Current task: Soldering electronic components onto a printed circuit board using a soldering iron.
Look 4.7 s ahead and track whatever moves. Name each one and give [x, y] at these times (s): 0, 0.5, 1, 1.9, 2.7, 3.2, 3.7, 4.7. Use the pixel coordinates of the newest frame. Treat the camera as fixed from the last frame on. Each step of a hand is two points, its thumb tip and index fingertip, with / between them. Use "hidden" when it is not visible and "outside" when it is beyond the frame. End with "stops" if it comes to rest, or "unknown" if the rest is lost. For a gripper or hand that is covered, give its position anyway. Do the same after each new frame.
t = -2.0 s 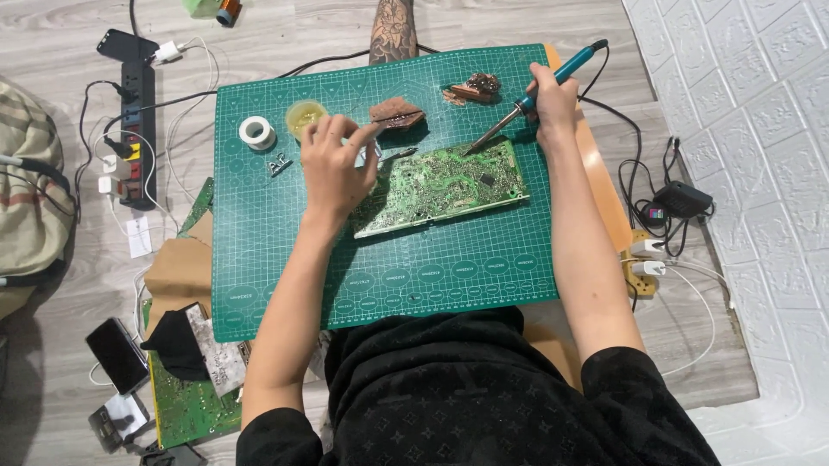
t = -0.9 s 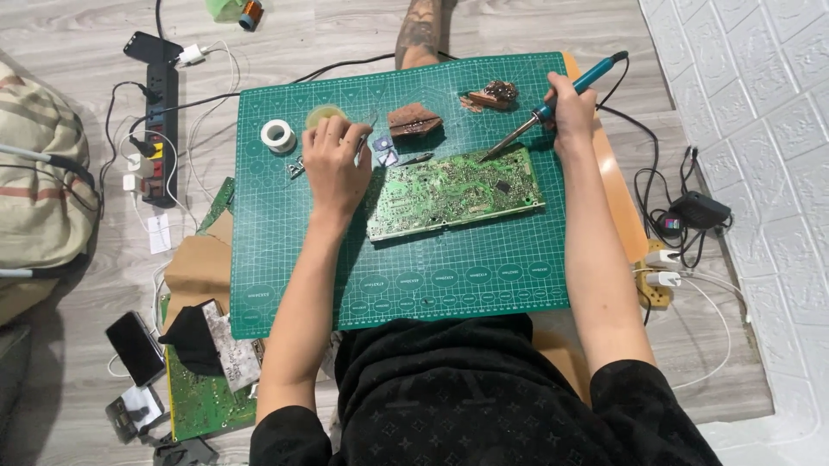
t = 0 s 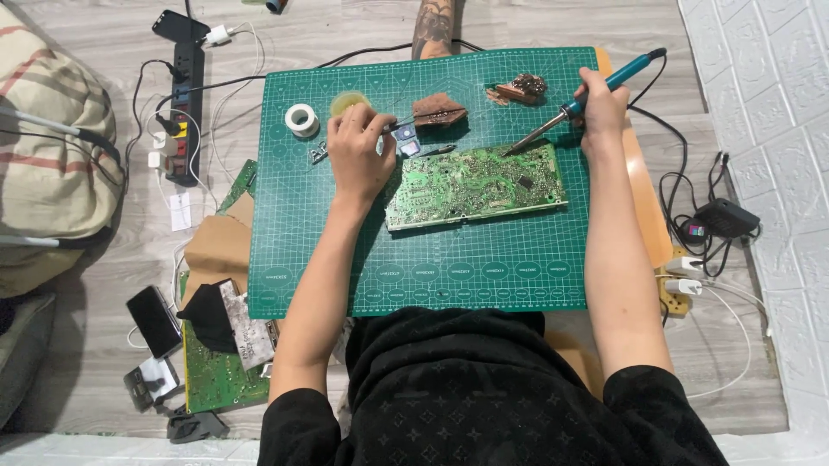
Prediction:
metal tweezers: [399, 126] [402, 125] [400, 126] [401, 125] [402, 129] [422, 134] stops
left hand: [387, 132]/[393, 119] [388, 131]/[394, 120] [388, 133]/[394, 121] [389, 133]/[394, 123] [391, 135]/[395, 124] [418, 143]/[418, 135] [412, 141]/[417, 120] [418, 136]/[416, 132]

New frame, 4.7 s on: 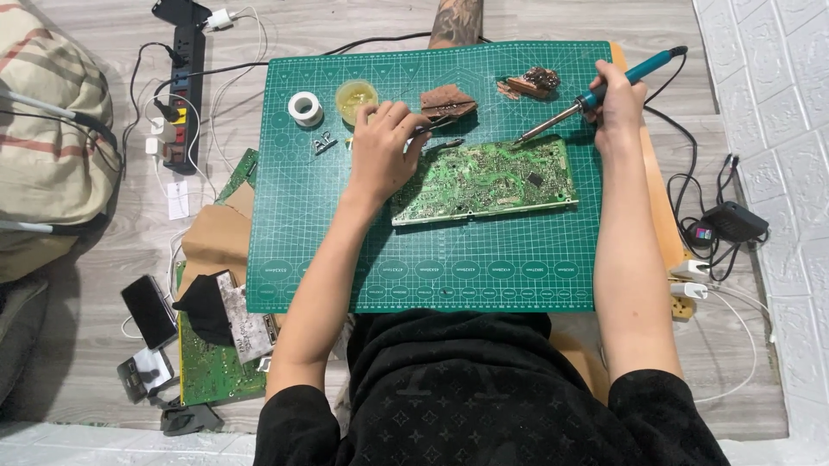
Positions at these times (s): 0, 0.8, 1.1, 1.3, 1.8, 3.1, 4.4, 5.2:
metal tweezers: [426, 126] [413, 145] stops
left hand: [426, 129]/[424, 125] [409, 146]/[410, 137] stops
right hand: [606, 61]/[599, 82] [609, 52]/[600, 81] [616, 50]/[604, 79] [616, 48]/[604, 80] [620, 45]/[599, 85] [595, 55]/[584, 81] stops

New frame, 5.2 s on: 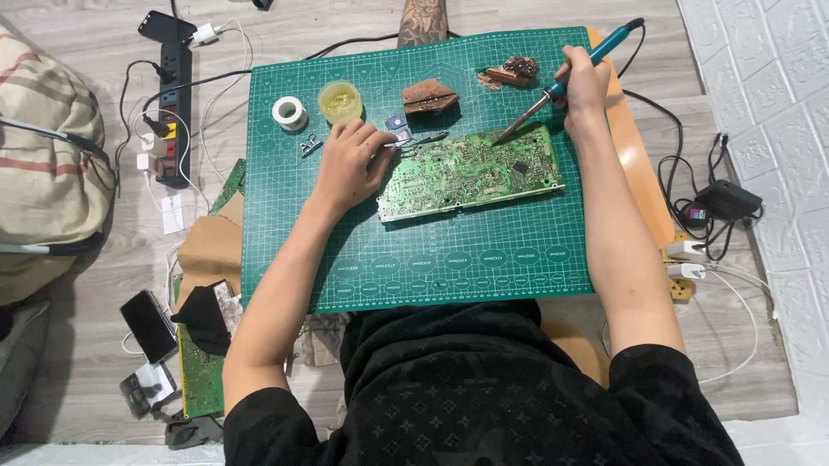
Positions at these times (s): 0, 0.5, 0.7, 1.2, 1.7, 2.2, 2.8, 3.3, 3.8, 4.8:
teal-handled soldering iron: [561, 87] [563, 86] [563, 86] [563, 85] [563, 87] [562, 87] [563, 85] [563, 85] [564, 85] [534, 97]
right hand: [573, 47]/[563, 71] [575, 47]/[565, 72] [574, 47]/[566, 71] [573, 47]/[563, 73] [573, 49]/[565, 73] [577, 44]/[567, 73] [576, 43]/[566, 73] [577, 42]/[565, 75] [578, 42]/[567, 73] [523, 68]/[523, 88]

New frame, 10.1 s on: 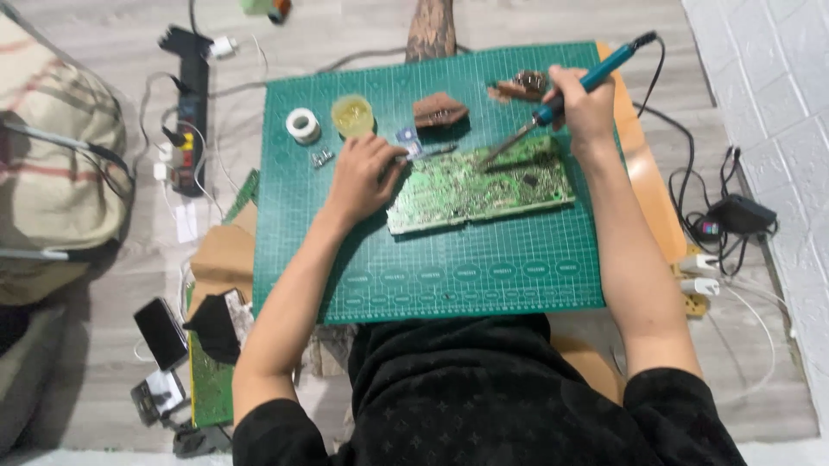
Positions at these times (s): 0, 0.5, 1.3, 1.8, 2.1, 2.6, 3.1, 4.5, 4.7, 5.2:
metal tweezers: [407, 158] [408, 160] [406, 158] [402, 159] [395, 150] [390, 142] [390, 142] [378, 120] [372, 107] [355, 94]
left hand: [400, 162]/[403, 153] [405, 162]/[407, 155] [403, 157]/[405, 150] [400, 156]/[402, 152] [395, 149]/[397, 148] [386, 141]/[387, 145] [389, 142]/[384, 144] [372, 145]/[367, 96] [372, 143]/[360, 88] [372, 141]/[357, 95]

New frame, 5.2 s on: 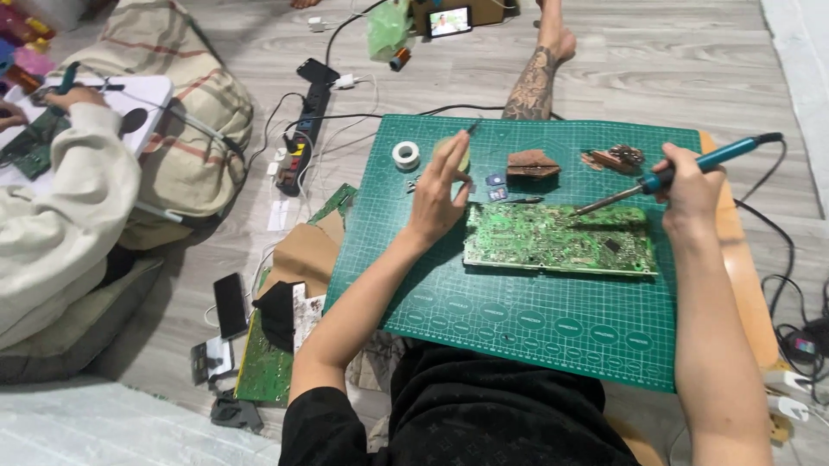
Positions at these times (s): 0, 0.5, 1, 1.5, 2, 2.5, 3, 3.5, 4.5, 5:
metal tweezers: [464, 137] [468, 145] [473, 162] [477, 187] [477, 190] [472, 219] [468, 223] stops
left hand: [466, 181]/[467, 138] [479, 182]/[471, 142] [474, 179]/[473, 146] [483, 187]/[482, 180] [486, 193]/[488, 185] [480, 218]/[487, 213] [485, 217]/[490, 213] [487, 197]/[490, 191] outside outside

